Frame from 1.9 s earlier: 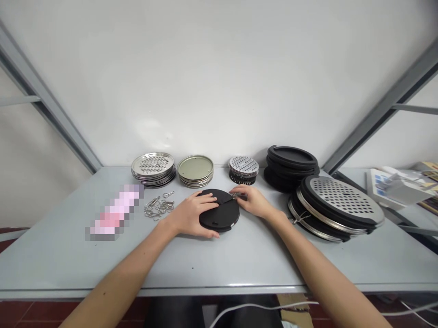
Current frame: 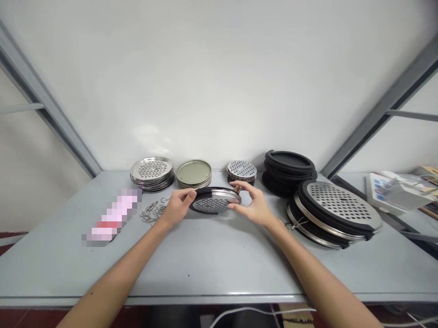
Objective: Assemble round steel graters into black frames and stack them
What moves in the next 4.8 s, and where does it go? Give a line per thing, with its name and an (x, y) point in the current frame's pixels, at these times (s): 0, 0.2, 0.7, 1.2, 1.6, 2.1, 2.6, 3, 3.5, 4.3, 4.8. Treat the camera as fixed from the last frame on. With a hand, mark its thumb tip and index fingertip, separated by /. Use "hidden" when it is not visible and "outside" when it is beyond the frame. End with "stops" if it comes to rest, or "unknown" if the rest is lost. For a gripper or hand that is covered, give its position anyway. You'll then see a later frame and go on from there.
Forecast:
round steel grater in black frame: (215, 200) (213, 197) (211, 196) (227, 209) (229, 214) (211, 200) (213, 193) (219, 200) (214, 191) (235, 190) (353, 193)
left hand: (196, 191)/(199, 200) (200, 194)/(203, 195) (204, 197)/(202, 194) (213, 231)/(210, 184) (213, 226)/(220, 204) (207, 210)/(203, 200) (198, 190)/(199, 185) (209, 207)/(209, 190) (197, 193)/(197, 184) (191, 183)/(201, 187) (198, 187)/(211, 198)
right hand: (228, 203)/(230, 184) (231, 197)/(234, 187) (231, 200)/(234, 177) (233, 191)/(230, 192) (233, 191)/(229, 198) (243, 186)/(230, 183) (234, 194)/(226, 190) (234, 199)/(230, 192) (226, 206)/(220, 194) (253, 200)/(247, 187) (374, 212)/(366, 190)

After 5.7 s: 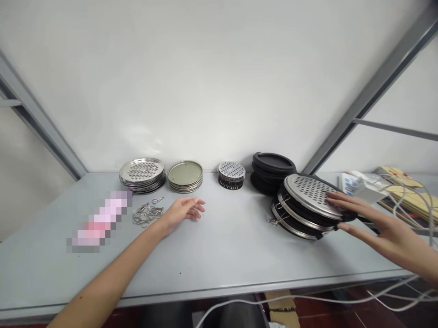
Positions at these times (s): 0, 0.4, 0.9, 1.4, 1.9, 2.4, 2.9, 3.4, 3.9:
olive-green round metal tray: (185, 173) (185, 173) (185, 173) (185, 173) (185, 173) (185, 173) (186, 176) (198, 200) (195, 199)
left hand: (200, 197)/(205, 204) (199, 196)/(204, 203) (196, 193)/(200, 199) (186, 189)/(188, 190) (184, 192)/(188, 182) (180, 189)/(186, 188) (185, 192)/(191, 190) (190, 198)/(189, 195) (194, 207)/(196, 200)
right hand: (339, 224)/(329, 200) (338, 220)/(336, 202) (337, 216)/(336, 198) (207, 202)/(201, 190) (204, 209)/(205, 190) (203, 209)/(203, 196) (209, 201)/(210, 178) (211, 200)/(208, 191) (211, 200)/(206, 199)

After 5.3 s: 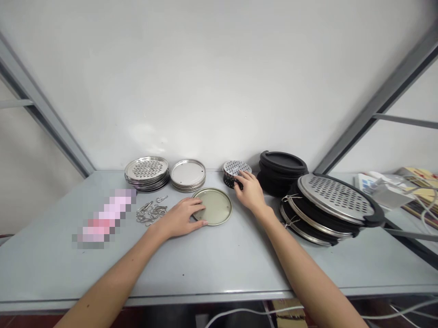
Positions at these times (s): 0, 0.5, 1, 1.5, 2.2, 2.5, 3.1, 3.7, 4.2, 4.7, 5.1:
small perforated steel disc: (237, 169) (236, 166) (237, 161) (216, 169) (203, 188) (206, 187) (214, 195) (215, 196) (213, 199) (211, 205) (212, 204)
left hand: (207, 223)/(208, 207) (207, 221)/(208, 207) (207, 223)/(208, 206) (193, 194)/(193, 180) (187, 189)/(188, 185) (186, 190)/(191, 186) (194, 199)/(201, 193) (195, 197)/(201, 186) (196, 197)/(197, 186) (197, 196)/(198, 193) (199, 196)/(200, 195)
right hand: (236, 183)/(234, 177) (238, 182)/(241, 168) (247, 178)/(245, 161) (230, 186)/(222, 171) (224, 194)/(216, 192) (227, 188)/(222, 182) (231, 194)/(228, 196) (232, 195)/(231, 189) (229, 198)/(228, 194) (232, 200)/(225, 195) (229, 202)/(221, 199)

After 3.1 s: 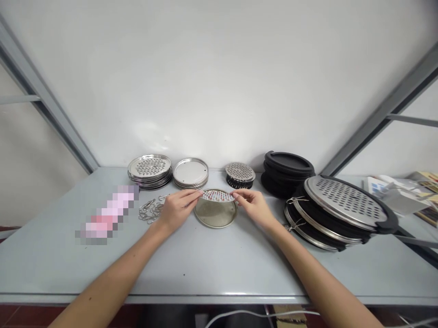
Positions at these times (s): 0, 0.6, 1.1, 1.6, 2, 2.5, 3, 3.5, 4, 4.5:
small perforated steel disc: (217, 195) (218, 195) (216, 199) (213, 204) (215, 204) (216, 204) (216, 205) (217, 207) stops
left hand: (196, 198)/(204, 192) (197, 196)/(203, 186) (198, 196)/(200, 185) (199, 195)/(200, 192) (201, 195)/(203, 194) (208, 208)/(206, 194) (208, 210)/(207, 197) (206, 212)/(208, 202) (204, 229)/(209, 205) (207, 227)/(209, 206)
right hand: (234, 194)/(231, 196) (235, 196)/(234, 189) (232, 198)/(231, 194) (235, 200)/(227, 195) (231, 202)/(224, 199) (236, 204)/(225, 199) (235, 204)/(226, 200) (233, 204)/(226, 203) (229, 207)/(226, 204) (230, 203)/(227, 206)

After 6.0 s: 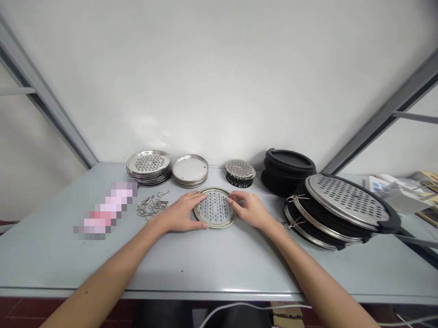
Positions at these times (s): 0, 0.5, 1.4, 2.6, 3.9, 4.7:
olive-green round metal tray: (215, 208) (217, 212) (221, 213) (221, 214) (217, 204) (213, 205)
small perforated steel disc: (215, 207) (217, 212) (219, 213) (221, 214) (216, 203) (212, 205)
left hand: (206, 228)/(209, 195) (207, 234)/(213, 200) (213, 234)/(217, 199) (212, 234)/(214, 198) (193, 193)/(194, 183) (200, 197)/(201, 190)

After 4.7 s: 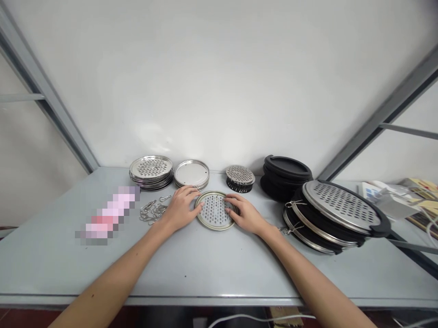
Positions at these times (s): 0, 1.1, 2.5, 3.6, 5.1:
rimmed steel grater lid: (151, 167) (151, 167) (212, 187) (220, 187) (219, 202)
left hand: (202, 202)/(203, 195) (156, 175)/(157, 175) (202, 198)/(208, 197) (206, 206)/(198, 174) (211, 217)/(205, 198)
right hand: (228, 210)/(222, 200) (228, 210)/(222, 201) (233, 201)/(230, 189) (241, 192)/(243, 179) (234, 200)/(232, 204)

